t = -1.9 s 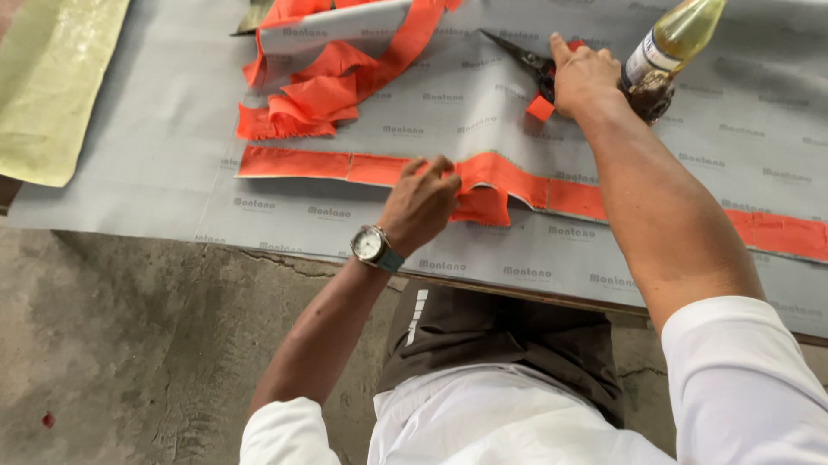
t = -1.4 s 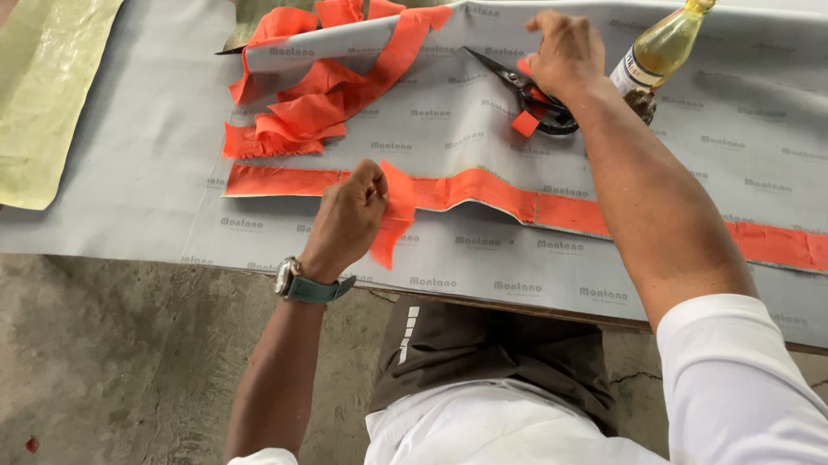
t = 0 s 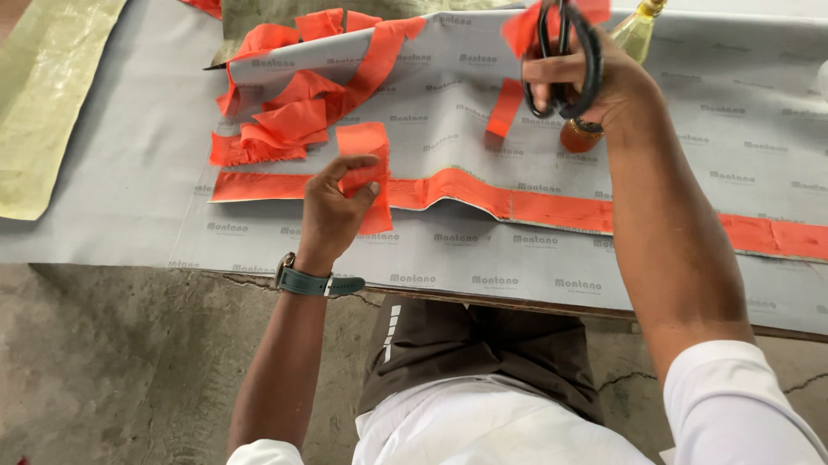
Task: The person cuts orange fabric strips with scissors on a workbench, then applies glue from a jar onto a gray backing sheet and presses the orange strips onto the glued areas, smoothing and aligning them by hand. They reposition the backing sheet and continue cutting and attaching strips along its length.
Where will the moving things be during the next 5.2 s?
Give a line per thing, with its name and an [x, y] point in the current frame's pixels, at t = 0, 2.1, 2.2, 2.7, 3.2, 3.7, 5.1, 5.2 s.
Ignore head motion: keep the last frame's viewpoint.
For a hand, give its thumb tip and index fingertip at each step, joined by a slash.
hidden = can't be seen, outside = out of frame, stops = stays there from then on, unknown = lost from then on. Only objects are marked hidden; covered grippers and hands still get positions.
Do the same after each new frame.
black-handled scissors: [564, 45] [639, 146] [622, 153] [526, 225] [561, 277] [568, 285] [571, 268] [573, 278]
short orange fabric strip: [367, 176] [413, 101] [396, 121] stops
wide orange fabric strip: hidden hidden hidden [473, 107] [534, 161] [545, 183] [551, 182] [553, 188]
left hand: [376, 184]/[374, 163] [394, 67]/[376, 70] [391, 76]/[379, 52] [486, 124]/[478, 68] [551, 213]/[558, 140] [555, 247]/[558, 155] [555, 225]/[573, 151] [564, 225]/[576, 149]
right hand: [533, 72]/[533, 36] [697, 171]/[592, 127] [673, 178]/[577, 135] [516, 259]/[497, 219] [534, 304]/[526, 264] [535, 310]/[530, 272] [536, 302]/[536, 271] [538, 297]/[537, 273]

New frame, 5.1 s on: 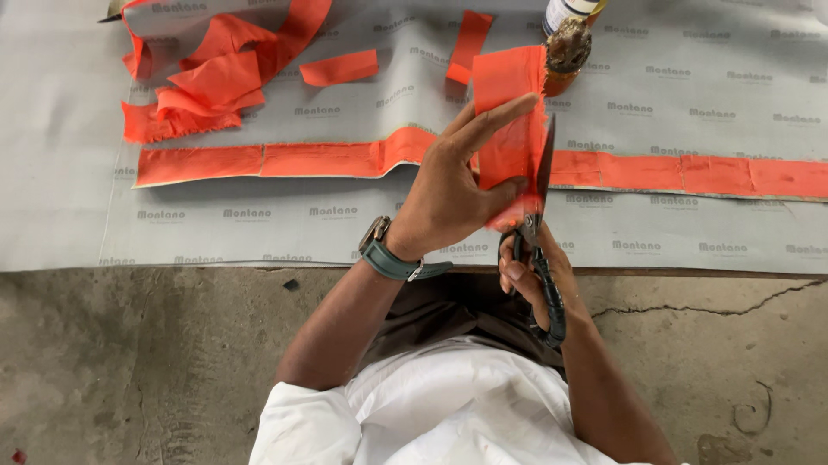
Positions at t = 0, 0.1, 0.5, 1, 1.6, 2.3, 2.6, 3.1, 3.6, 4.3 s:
black-handled scissors: [534, 230] [537, 241] [550, 230] [558, 228] [618, 207] [673, 85] [663, 73] [649, 83] stops
wide orange fabric strip: [510, 136] [514, 139] [537, 165] [543, 186] [536, 179] [468, 140] [489, 134] [484, 177] [404, 214] [394, 248]
small glass jar of amber glue: [560, 76] [560, 76] [560, 76] [560, 76] [560, 76] [560, 76] [560, 76] [560, 76] [511, 96] [350, 201]
dark glue-crusted jar lid: [568, 46] [568, 46] [568, 46] [568, 46] [568, 46] [568, 46] [568, 46] [568, 46] [540, 68] [352, 187]
thin frayed orange fabric trimming: hidden hidden hidden hidden [646, 123] [645, 41] [645, 20] [628, 25] stops
left hand: [518, 183]/[532, 97] [526, 183]/[535, 95] [533, 217]/[546, 120] [529, 238]/[552, 124] [527, 233]/[548, 120] [474, 178]/[476, 124] [478, 194]/[485, 117] [476, 197]/[481, 144] [421, 237]/[380, 173] [383, 224]/[339, 180]
right hand: [503, 264]/[504, 229] [505, 258]/[505, 231] [512, 258]/[521, 206] [537, 247]/[542, 198] [592, 239]/[582, 226] [668, 103]/[695, 61] [655, 102]/[706, 27] [583, 74]/outside [504, 101]/[548, 33] [348, 231]/[345, 166]

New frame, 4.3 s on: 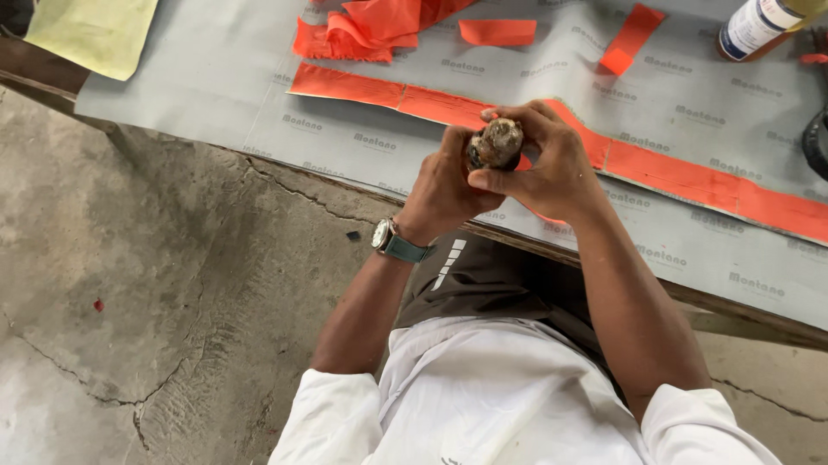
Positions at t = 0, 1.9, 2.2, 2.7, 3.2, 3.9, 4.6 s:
wide orange fabric strip: [550, 217] [550, 217] [550, 217] [550, 217] [550, 217] [396, 139] [329, 131]
small glass jar of amber glue: [486, 155] [476, 57] stops
dark glue-crusted jar lid: [497, 141] [524, 67] stops
left hand: [502, 189]/[474, 136] [707, 148]/[690, 26] outside outside [526, 166]/[510, 133] [378, 134]/[361, 114] [329, 129]/[314, 98]

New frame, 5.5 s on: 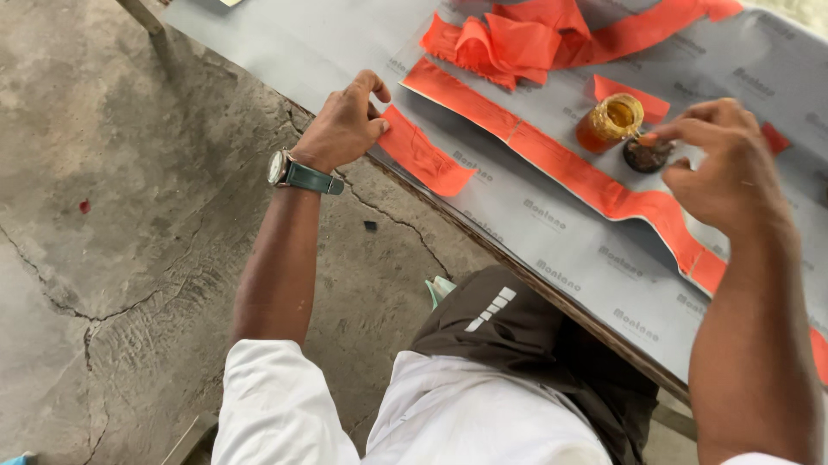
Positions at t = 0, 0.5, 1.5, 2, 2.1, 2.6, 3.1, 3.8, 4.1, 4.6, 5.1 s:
wide orange fabric strip: [423, 154] [402, 138] [348, 47] [358, 56] [360, 56] [366, 62] [431, 104] [417, 111] [423, 112] [378, 31] [379, 42]
left hand: [386, 120]/[381, 95] [368, 120]/[353, 80] [369, 86]/[352, 31] [374, 91]/[359, 42] [377, 91]/[360, 41] [381, 98]/[360, 43] [452, 95]/[453, 86] [383, 88]/[374, 53] [383, 89]/[375, 55] [371, 26]/outside [394, 88]/[372, 26]
right hand: [679, 167]/[652, 134] [500, 173]/[455, 107] [381, 169]/[355, 119] [418, 186]/[378, 127] [427, 191]/[385, 132] [470, 208]/[421, 156] [621, 145]/[643, 88] [604, 151]/[597, 112] [681, 152]/[654, 123] [660, 146]/[622, 116] [639, 186]/[627, 137]

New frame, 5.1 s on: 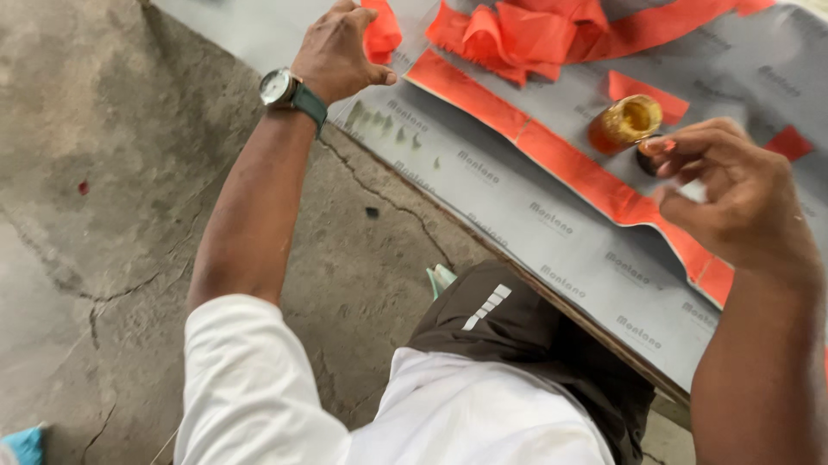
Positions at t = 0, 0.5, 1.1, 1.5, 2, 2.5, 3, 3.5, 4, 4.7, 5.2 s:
wide orange fabric strip: [380, 31] [375, 35] [368, 42] [369, 37] [363, 36] [360, 33] [366, 45] stops
left hand: [396, 78]/[374, 10] [379, 85]/[363, 17] [362, 52]/[354, 29] [355, 36]/[355, 30] [348, 21]/[358, 29] [345, 17]/[356, 34] [352, 43]/[351, 30] [357, 47]/[351, 38] stops
right hand: [651, 198]/[642, 145] [461, 256]/[442, 182] [446, 226]/[414, 152] [448, 200]/[405, 135] [430, 143]/[384, 122] [414, 119]/[379, 92] [693, 126]/[653, 102] [689, 148]/[652, 117] [704, 166]/[668, 121] [449, 205]/[427, 140] [411, 148]/[371, 93]

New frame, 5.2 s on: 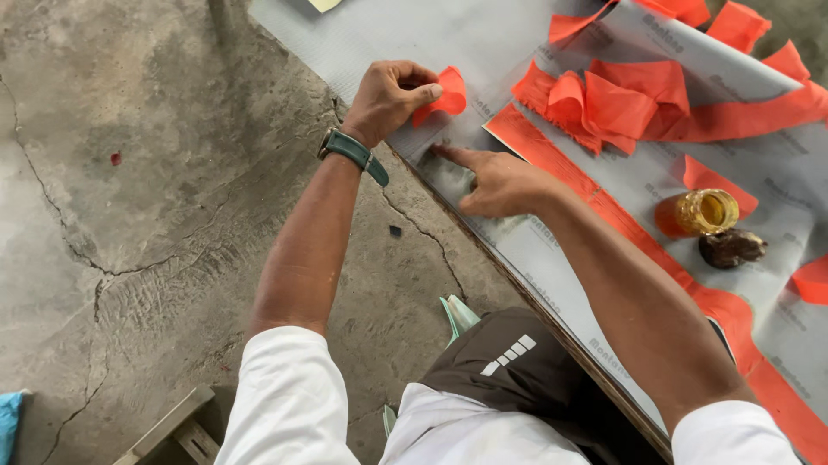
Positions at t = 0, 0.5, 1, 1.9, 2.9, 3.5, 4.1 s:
left hand: [436, 89]/[435, 83] [442, 103]/[434, 86] [445, 100]/[435, 86] [441, 96]/[435, 84] [441, 93]/[435, 85] [454, 132]/[440, 79] [451, 124]/[438, 79]
right hand: [475, 200]/[442, 139] [489, 203]/[439, 183] [497, 209]/[459, 200] [724, 250]/[725, 224] [498, 156]/[454, 140] [550, 216]/[505, 206] [514, 203]/[473, 187]

